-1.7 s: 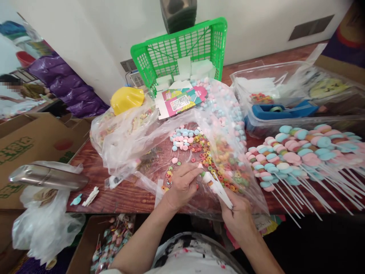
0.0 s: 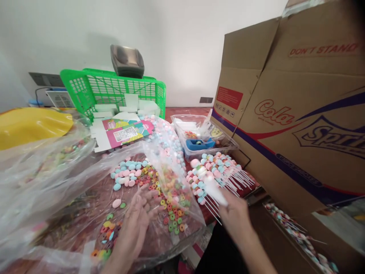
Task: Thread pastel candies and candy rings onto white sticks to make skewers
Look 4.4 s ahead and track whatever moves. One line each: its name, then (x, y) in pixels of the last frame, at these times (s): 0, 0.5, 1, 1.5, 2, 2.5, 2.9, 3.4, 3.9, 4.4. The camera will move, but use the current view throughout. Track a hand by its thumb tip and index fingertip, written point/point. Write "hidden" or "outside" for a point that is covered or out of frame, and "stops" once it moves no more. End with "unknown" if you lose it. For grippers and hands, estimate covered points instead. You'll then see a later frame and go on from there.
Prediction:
bundle of white sticks: (217, 193) (220, 197) (224, 201) (161, 225) (165, 221) (168, 231) (173, 225) (174, 223) (174, 220) (180, 209)
candy skewer with red rings: hidden hidden hidden hidden hidden (152, 221) (155, 217) (155, 214) (157, 217) (169, 207)
pink candy: hidden hidden hidden (134, 185) (142, 200) (142, 204) (143, 204) (142, 203) (145, 208) (170, 207)
left hand: (144, 195)/(148, 187) (149, 241)/(154, 240) (129, 195)/(129, 204) (137, 190)/(137, 191) (143, 199)/(146, 197) (144, 203)/(143, 204) (145, 203)/(146, 198) (146, 204)/(143, 198) (147, 210)/(148, 206) (152, 209)/(158, 201)

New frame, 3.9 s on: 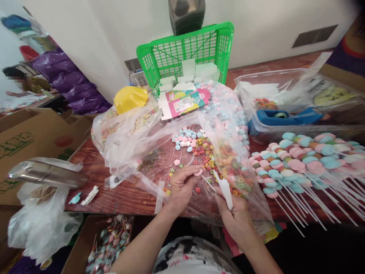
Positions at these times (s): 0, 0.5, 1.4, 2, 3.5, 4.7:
bundle of white sticks: (226, 193) (235, 186) (225, 196) (224, 196) hidden (237, 187)
candy skewer with red rings: (209, 183) (221, 179) (211, 188) (210, 187) hidden (225, 178)
pink candy: (198, 172) (222, 180) (211, 189) (211, 188) hidden (226, 179)
pink candy: hidden hidden (196, 170) (195, 170) hidden (224, 178)
left hand: (200, 175)/(201, 171) (203, 174)/(210, 170) (195, 169)/(196, 167) (194, 168)/(196, 167) (207, 170)/(209, 168) (206, 170)/(209, 168)
right hand: (216, 197)/(207, 190) (228, 191)/(220, 182) (220, 199)/(210, 197) (219, 200)/(208, 191) unknown

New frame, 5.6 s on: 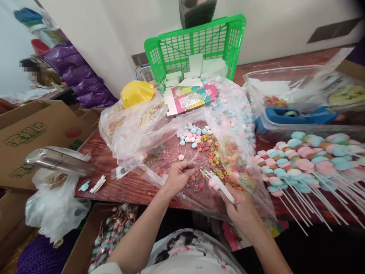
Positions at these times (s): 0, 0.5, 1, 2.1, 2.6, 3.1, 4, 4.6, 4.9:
bundle of white sticks: (225, 190) (228, 186) hidden (242, 190) (225, 189) (239, 191) (232, 191) (223, 188) (224, 191)
candy skewer with red rings: (212, 182) (216, 180) hidden (228, 175) (216, 178) (221, 179) (218, 177) (213, 178) (213, 178)
pink candy: (213, 183) (217, 181) hidden (230, 178) (226, 179) (223, 181) (221, 180) hidden hidden
pink candy: (212, 182) (216, 179) hidden (228, 175) (224, 177) (221, 179) (219, 178) hidden hidden
red candy ring: (197, 172) (208, 171) hidden (226, 173) (223, 175) (219, 177) (216, 175) hidden hidden
pale pink candy: hidden hidden hidden hidden hidden hidden (194, 144) (197, 157) (200, 163)
left hand: (200, 171)/(199, 166) (208, 169)/(205, 158) (221, 195)/(225, 182) (199, 156)/(202, 159) (208, 169)/(211, 167) (184, 158)/(187, 159) (196, 144)/(197, 146) (199, 159)/(198, 151) (203, 166)/(200, 158)

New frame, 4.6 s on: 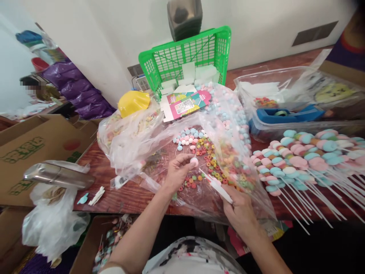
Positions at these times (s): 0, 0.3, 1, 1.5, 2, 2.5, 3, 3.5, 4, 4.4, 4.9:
bundle of white sticks: (222, 192) (223, 194) (223, 199) (222, 205) (209, 206) (219, 209) (326, 207) (293, 194) (276, 189) (317, 215) (255, 197)
candy skewer with red rings: (212, 182) (212, 182) (214, 186) (203, 192) (196, 191) (204, 199) (279, 185) (263, 182) (256, 181) (271, 185) (230, 180)
pink candy: hidden hidden (218, 187) (207, 196) (207, 198) (206, 200) (279, 190) (264, 187) (258, 186) (270, 190) (231, 185)
pink candy: hidden hidden hidden (204, 194) hidden hidden hidden hidden hidden hidden (231, 183)
red candy ring: hidden hidden (210, 184) (200, 188) (198, 189) (234, 187) (280, 183) (263, 181) (255, 180) (271, 185) (230, 181)
pale pink candy: (194, 162) (197, 167) (197, 169) (189, 180) (186, 181) hidden hidden hidden (254, 175) (274, 180) (229, 177)
blue candy: hidden hidden hidden (188, 177) (185, 177) hidden hidden hidden (253, 170) (276, 175) (229, 173)
left hand: (196, 163)/(194, 156) (199, 170)/(196, 163) (199, 173)/(196, 165) (188, 185)/(190, 183) (189, 184)/(187, 174) (200, 201)/(204, 190) (234, 205)/(243, 203) (245, 208)/(248, 207) (216, 185)/(223, 183) (196, 187)/(200, 187) (206, 186)/(211, 184)
right hand: (226, 195)/(215, 186) (227, 198)/(215, 189) (230, 204)/(216, 193) (214, 205)/(205, 206) (209, 209)/(197, 196) (207, 208)/(198, 203) (274, 196)/(267, 195) (261, 193)/(258, 201) (257, 195)/(252, 189) (260, 196)/(258, 194) (230, 192)/(226, 189)

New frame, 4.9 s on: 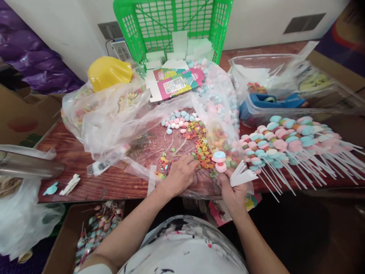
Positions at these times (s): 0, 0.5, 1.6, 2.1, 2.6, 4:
bundle of white sticks: (242, 176) hidden (236, 177) (232, 183) (219, 188) (224, 190)
candy skewer with red rings: (220, 162) hidden (220, 164) (220, 167) (209, 171) (209, 174)
pink candy: (221, 167) hidden (222, 168) (223, 171) (213, 174) (209, 177)
pink candy: (220, 164) hidden (221, 166) (221, 170) (211, 173) hidden
red candy ring: (220, 163) hidden (220, 165) (220, 168) (209, 171) hidden
pale pink candy: (219, 159) hidden (218, 161) (217, 164) (205, 168) hidden
blue candy: (219, 155) hidden (217, 156) (216, 160) (204, 164) (206, 164)
left hand: (196, 168)/(200, 166) (195, 167)/(197, 169) (199, 168)/(199, 171) (202, 173)/(206, 171) (196, 161)/(192, 157) (204, 154)/(205, 150)

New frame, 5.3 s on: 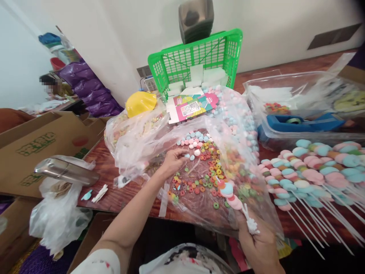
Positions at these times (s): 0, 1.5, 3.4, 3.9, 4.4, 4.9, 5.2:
bundle of white sticks: (251, 223) (235, 224) (228, 206) (244, 215) (247, 217) (238, 211) (234, 219)
candy skewer with red rings: (231, 196) (223, 198) (223, 183) (232, 195) (231, 195) (219, 194) (223, 203)
pink candy: (236, 202) (229, 205) (232, 196) (233, 199) (234, 202) (224, 203) (222, 207)
pink candy: (233, 199) (226, 202) (229, 190) (226, 193) (224, 196) (221, 199) hidden
red candy ring: (231, 197) (224, 199) hidden hidden hidden (219, 197) hidden
pale pink candy: (228, 193) (219, 195) hidden hidden hidden (215, 193) hidden
blue candy: (227, 189) (218, 192) (223, 181) (229, 190) (226, 190) (215, 190) hidden
orange candy ring: (222, 184) (212, 187) (218, 177) (216, 180) (213, 183) (211, 186) hidden
blue candy: (187, 156) (204, 174) hidden (225, 183) (222, 182) (212, 183) (220, 195)
left hand: (190, 158)/(192, 153) (206, 179)/(199, 166) unknown
right hand: (241, 218)/(232, 202) (243, 224)/(228, 206) (239, 220)/(225, 199) (240, 218)/(228, 207) (240, 215)/(231, 215) (228, 211)/(218, 210) (227, 216)/(218, 221)

